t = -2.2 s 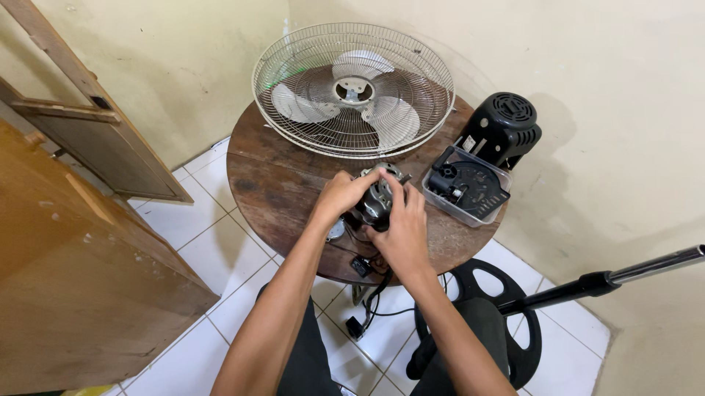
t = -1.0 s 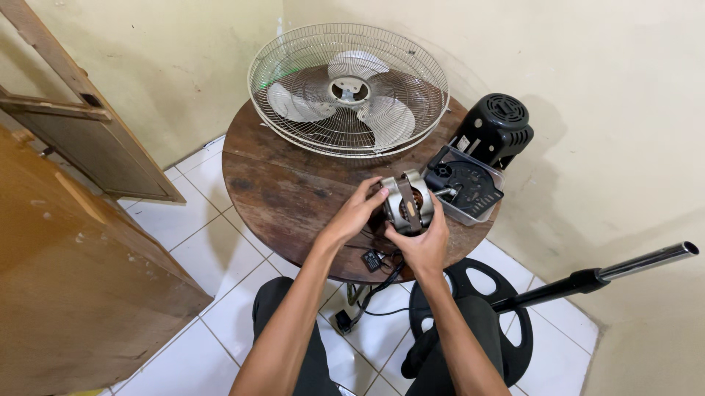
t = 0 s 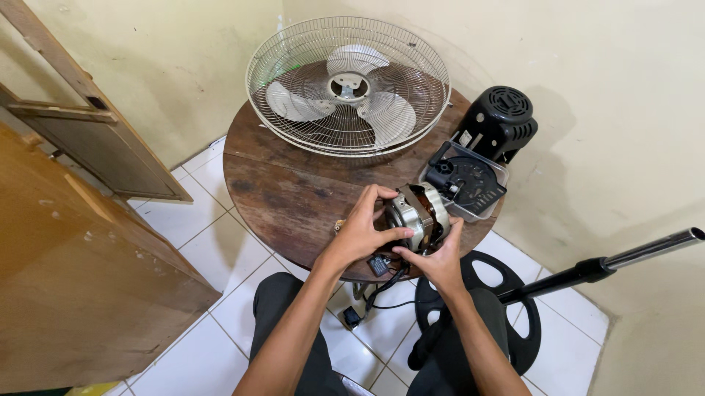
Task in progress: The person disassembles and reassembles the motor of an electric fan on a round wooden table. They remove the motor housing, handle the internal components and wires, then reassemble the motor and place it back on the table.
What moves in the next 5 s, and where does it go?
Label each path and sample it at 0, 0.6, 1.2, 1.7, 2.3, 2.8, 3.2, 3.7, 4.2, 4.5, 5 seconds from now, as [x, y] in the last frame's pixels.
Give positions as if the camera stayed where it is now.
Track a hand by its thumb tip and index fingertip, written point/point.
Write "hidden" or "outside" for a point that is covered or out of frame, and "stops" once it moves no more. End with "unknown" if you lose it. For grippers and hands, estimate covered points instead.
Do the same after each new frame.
silver metal fan motor: [418, 219] [420, 215] [411, 212] [407, 208] [402, 209] [396, 204] [391, 206] [388, 205] [388, 207] [397, 212] [383, 209]
left hand: [412, 234]/[395, 197] [433, 247]/[395, 178] [426, 241]/[401, 182] [419, 227]/[395, 176] [395, 183]/[382, 174] [370, 232]/[354, 197] [364, 236]/[348, 207] [359, 237]/[349, 211] [380, 225]/[369, 163] [377, 219]/[413, 179] [355, 215]/[381, 179]
right hand: [396, 249]/[435, 219] [408, 257]/[439, 204] [438, 224]/[437, 212] [421, 237]/[429, 199] [384, 233]/[426, 195] [379, 224]/[419, 191] [375, 228]/[412, 195] [375, 227]/[409, 192] [379, 231]/[406, 188] [376, 235]/[422, 191] [390, 237]/[410, 193]

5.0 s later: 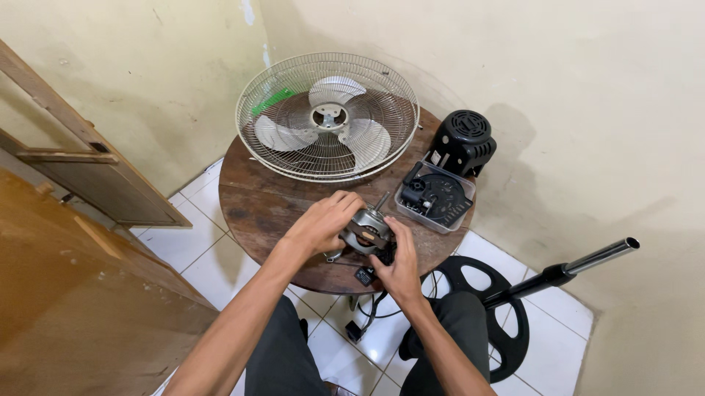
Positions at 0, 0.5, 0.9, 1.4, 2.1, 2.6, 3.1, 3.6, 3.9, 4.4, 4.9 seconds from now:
silver metal fan motor: [366, 231] [375, 215] [370, 211] [377, 214] [381, 211] [368, 214] stops
left hand: [340, 239]/[360, 207] [351, 233]/[364, 196] [343, 232]/[358, 202] [362, 247]/[366, 203] [368, 226]/[368, 191] [418, 203]/[439, 186] [414, 197]/[432, 187] [411, 195]/[425, 186] [406, 194]/[418, 185] [402, 190]/[412, 182] [401, 190]/[407, 182]
right hand: [372, 257]/[386, 218] [383, 243]/[387, 204] [382, 241]/[378, 207] [380, 245]/[406, 204] [388, 236]/[407, 209] [453, 227]/[461, 207] [446, 221]/[451, 201] [432, 217]/[429, 201] [442, 202]/[443, 192] [416, 213]/[414, 201] [413, 207]/[416, 198]

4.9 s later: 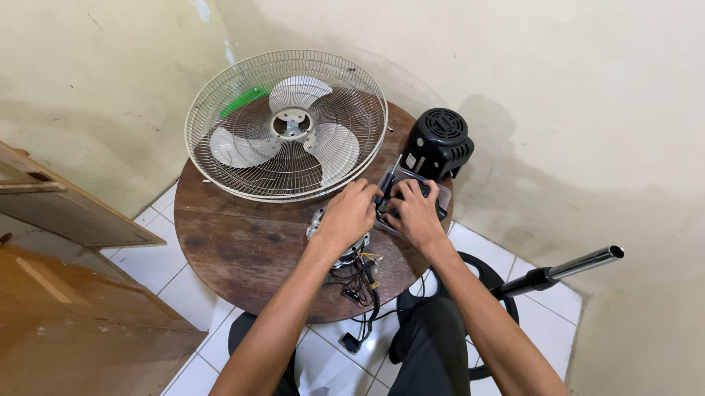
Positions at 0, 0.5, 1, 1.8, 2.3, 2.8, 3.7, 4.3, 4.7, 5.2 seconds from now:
black plastic motor cover plate: [427, 195] [426, 210] stops
small metal bolt: hidden [379, 185] [297, 193] [231, 241] [331, 248] [348, 263] [343, 278] [339, 276] [339, 270] [341, 268]
left hand: [371, 206]/[377, 195] [358, 190]/[367, 170] [288, 203]/[291, 187] [220, 247]/[222, 240] [322, 251]/[323, 246] [341, 269]/[342, 259] [338, 282]/[342, 271] [333, 273]/[338, 269] [332, 271]/[334, 263] [334, 272]/[336, 261]
right hand: [388, 218]/[391, 207] [392, 182]/[384, 179] [306, 200]/[303, 183] [239, 256]/[237, 231] [340, 252]/[335, 242] [353, 273]/[352, 253] [349, 285]/[347, 272] [344, 284]/[342, 269] [345, 278]/[346, 261] [343, 276]/[344, 260]

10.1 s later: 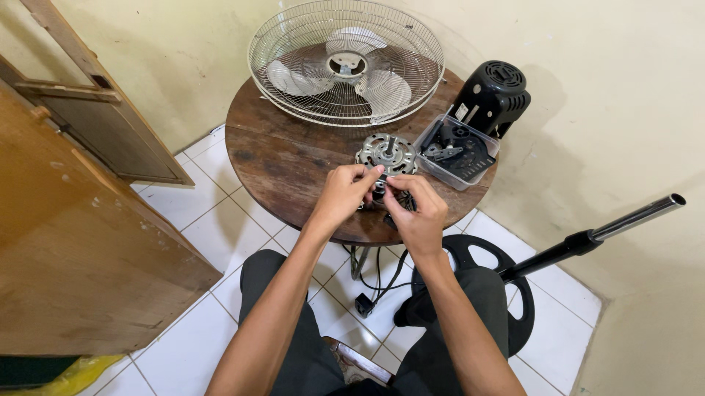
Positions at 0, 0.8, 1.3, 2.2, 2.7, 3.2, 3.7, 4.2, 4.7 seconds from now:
left hand: [382, 168]/[375, 187] [383, 170]/[374, 189] [376, 172]/[377, 161] [381, 182]/[380, 175] [388, 186]/[385, 180] [390, 188]/[386, 182] [379, 200]/[384, 186] stops
right hand: [388, 190]/[394, 182] [391, 188]/[398, 181] [386, 200]/[385, 185] [380, 201]/[376, 196] [391, 196]/[389, 194] [388, 197]/[393, 190] [394, 197]/[395, 190] [392, 202]/[394, 198] [394, 198]/[397, 191]

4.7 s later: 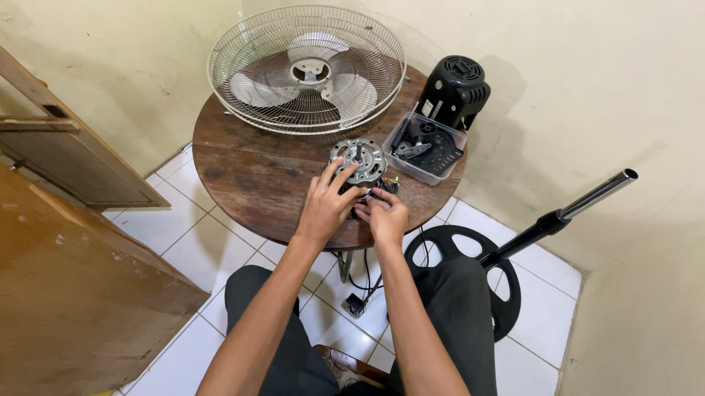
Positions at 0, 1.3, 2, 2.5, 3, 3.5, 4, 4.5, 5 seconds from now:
black-handled screwdriver: [401, 132] [401, 132] [411, 111] [415, 110] [417, 52] [373, 155] [355, 188] stops
left hand: [353, 201]/[361, 191] [344, 171]/[354, 158] [397, 124]/[405, 118] [412, 121]/[411, 115] [424, 52]/[423, 41] [377, 159]/[384, 150] [348, 192]/[357, 180] [347, 191]/[356, 185] [352, 199]/[357, 188]

